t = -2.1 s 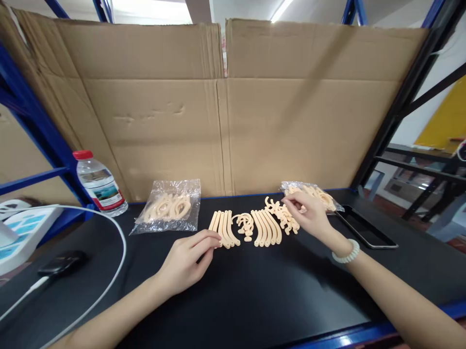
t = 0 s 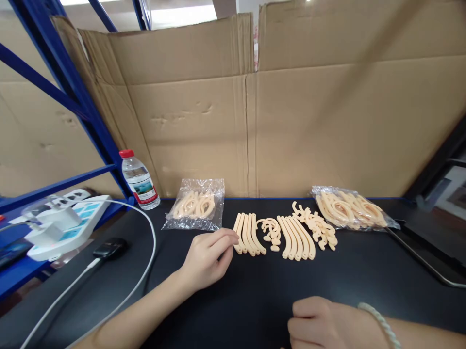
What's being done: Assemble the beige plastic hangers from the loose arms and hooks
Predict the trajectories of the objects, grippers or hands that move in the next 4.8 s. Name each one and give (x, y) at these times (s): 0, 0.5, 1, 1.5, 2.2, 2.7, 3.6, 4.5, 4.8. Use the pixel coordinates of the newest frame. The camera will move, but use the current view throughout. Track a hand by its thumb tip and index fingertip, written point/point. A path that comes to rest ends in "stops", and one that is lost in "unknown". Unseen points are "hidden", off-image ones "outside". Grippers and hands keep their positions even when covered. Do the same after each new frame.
beige plastic hanger arm: (255, 236) (255, 236) (255, 236) (255, 236) (255, 236) (255, 236) (255, 236) (257, 225) (260, 224)
left hand: (229, 243)/(239, 245) (229, 239)/(237, 232) (233, 247)/(243, 240) (241, 257)/(252, 254) (242, 256)/(253, 255) (242, 257)/(253, 255) (245, 258)/(253, 251) (262, 250)/(267, 252) (263, 250)/(268, 252)

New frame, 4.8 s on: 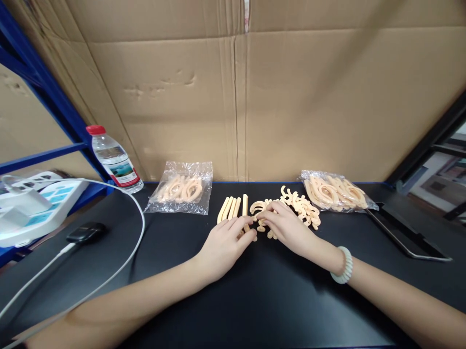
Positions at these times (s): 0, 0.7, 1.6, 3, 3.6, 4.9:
beige plastic hanger arm: (245, 207) (225, 205) (228, 206) (228, 242) (234, 247) (225, 242)
beige plastic hanger hook: (258, 207) (267, 195) (281, 220) (271, 238) stops
left hand: (246, 232)/(252, 234) (241, 229)/(244, 234) (239, 229)/(220, 200) (258, 256)/(247, 250) (264, 261)/(252, 254) (259, 251)/(252, 251)
right hand: (265, 219)/(258, 221) (274, 218)/(271, 217) (271, 227)/(273, 227) (262, 246)/(262, 247) (260, 253)/(267, 253) (262, 243)/(266, 242)

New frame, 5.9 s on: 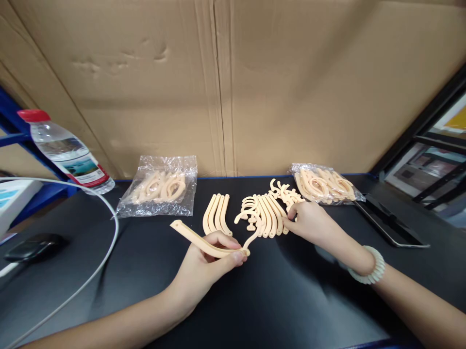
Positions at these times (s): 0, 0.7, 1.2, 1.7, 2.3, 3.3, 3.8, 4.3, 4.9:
beige plastic hanger arm: (206, 246) (206, 246) (206, 246) (203, 244) (206, 247) (214, 246) stops
beige plastic hanger hook: (255, 233) (256, 233) (255, 233) (248, 222) (244, 225) (248, 234) (250, 237) (252, 237) (253, 242)
beige plastic hanger arm: (281, 211) (283, 213) (287, 215) (274, 202) (269, 224) (269, 228) (265, 231) (268, 230) (269, 231)
left hand: (246, 254)/(237, 253) (246, 252)/(238, 253) (245, 254)/(237, 253) (242, 249)/(234, 249) (245, 258)/(235, 255) (249, 269)/(241, 262) (251, 276)/(245, 269) stops
right hand: (289, 220)/(293, 226) (292, 219)/(297, 224) (297, 223)/(304, 228) (276, 215)/(278, 207) (255, 250)/(251, 242) (252, 263)/(251, 256) (254, 267)/(251, 253) (254, 264)/(253, 250) (254, 267)/(253, 253)

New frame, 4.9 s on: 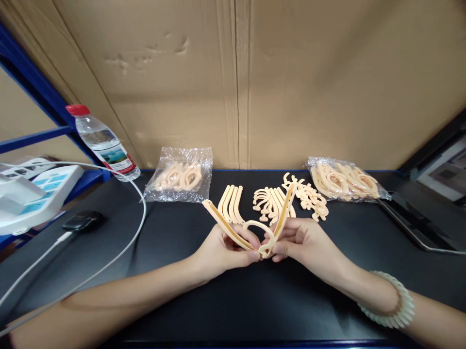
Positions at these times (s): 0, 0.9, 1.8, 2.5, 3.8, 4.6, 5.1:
beige plastic hanger arm: (229, 232) (226, 230) (225, 229) (226, 229) (231, 186) hidden hidden
beige plastic hanger hook: (266, 229) (261, 220) (259, 214) (259, 212) (266, 166) (253, 168) (254, 173)
beige plastic hanger arm: (282, 220) (285, 217) (284, 214) (281, 211) (283, 183) (267, 178) (270, 179)
left hand: (264, 259)/(260, 252) (263, 248)/(255, 248) (262, 245)/(253, 242) (262, 243)/(255, 238) (225, 184)/(217, 183) unknown
right hand: (267, 252)/(265, 240) (267, 245)/(267, 235) (262, 243)/(270, 239) (259, 239)/(266, 234) (296, 180)/(294, 179) (274, 178)/(273, 173) (277, 178)/(274, 173)

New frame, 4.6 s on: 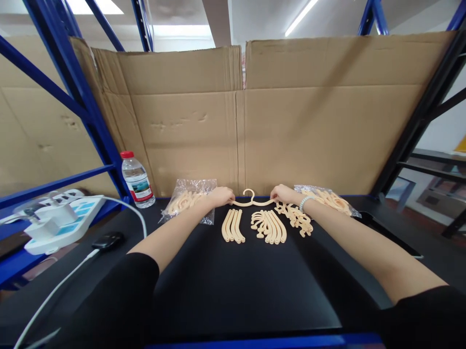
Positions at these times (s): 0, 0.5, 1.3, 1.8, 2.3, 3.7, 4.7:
beige plastic hanger arm: (238, 227) (238, 227) (238, 227) (238, 227) (238, 227) (240, 219) (239, 214)
right hand: (270, 203)/(268, 199) (272, 202)/(269, 198) (268, 205)/(258, 209) (277, 226)/(274, 232) (285, 218)/(286, 226) (265, 232)/(269, 233) (271, 221)/(275, 220)

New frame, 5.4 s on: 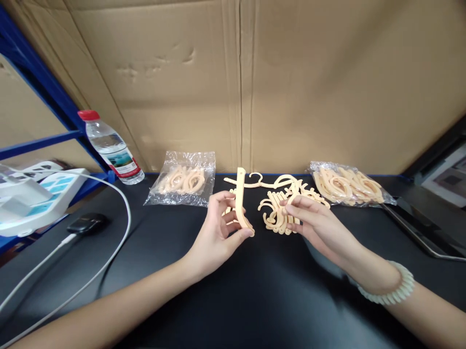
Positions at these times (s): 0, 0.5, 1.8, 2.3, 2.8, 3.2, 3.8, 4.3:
beige plastic hanger arm: (240, 202) (227, 226) (231, 239) (229, 231) (225, 235) (222, 230) stops
beige plastic hanger hook: (288, 185) (290, 218) (285, 229) (285, 230) (280, 229) (269, 216) stops
beige plastic hanger arm: (292, 208) (292, 208) (292, 208) (292, 208) (292, 208) (292, 208) (292, 208) (298, 216)
left hand: (254, 229)/(237, 205) (262, 245)/(248, 239) (270, 257)/(255, 254) (267, 245)/(251, 244) (267, 243)/(251, 246) (260, 235)/(241, 242) stops
right hand: (286, 205)/(290, 210) (271, 235)/(276, 231) (266, 243)/(279, 248) (268, 241)/(272, 248) (265, 243)/(267, 243) (290, 207)/(286, 212) (295, 210)/(298, 214) (304, 222)/(319, 230)

